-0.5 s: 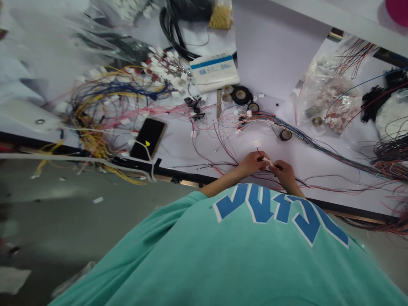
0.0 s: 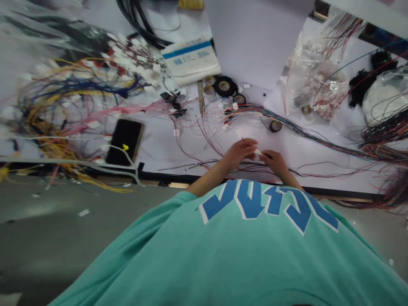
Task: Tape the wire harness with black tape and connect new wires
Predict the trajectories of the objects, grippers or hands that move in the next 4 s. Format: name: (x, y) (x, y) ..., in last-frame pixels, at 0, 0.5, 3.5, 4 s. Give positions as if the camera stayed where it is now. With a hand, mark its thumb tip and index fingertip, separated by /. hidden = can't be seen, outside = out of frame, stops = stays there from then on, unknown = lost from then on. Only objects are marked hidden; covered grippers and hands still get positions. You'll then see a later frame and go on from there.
thin red wire branch: (268, 156) (295, 166) (309, 163) (306, 161)
short red lead with white plug: (244, 139) (228, 130) (222, 146) (226, 145)
small white connector housing: (258, 152) (247, 138) (237, 152) (239, 150)
left hand: (257, 148)/(255, 146) (244, 134)/(240, 134) (233, 152)/(233, 149) (230, 154)/(228, 156)
right hand: (259, 156)/(258, 158) (302, 168)/(300, 168) outside (365, 185)/(361, 185)

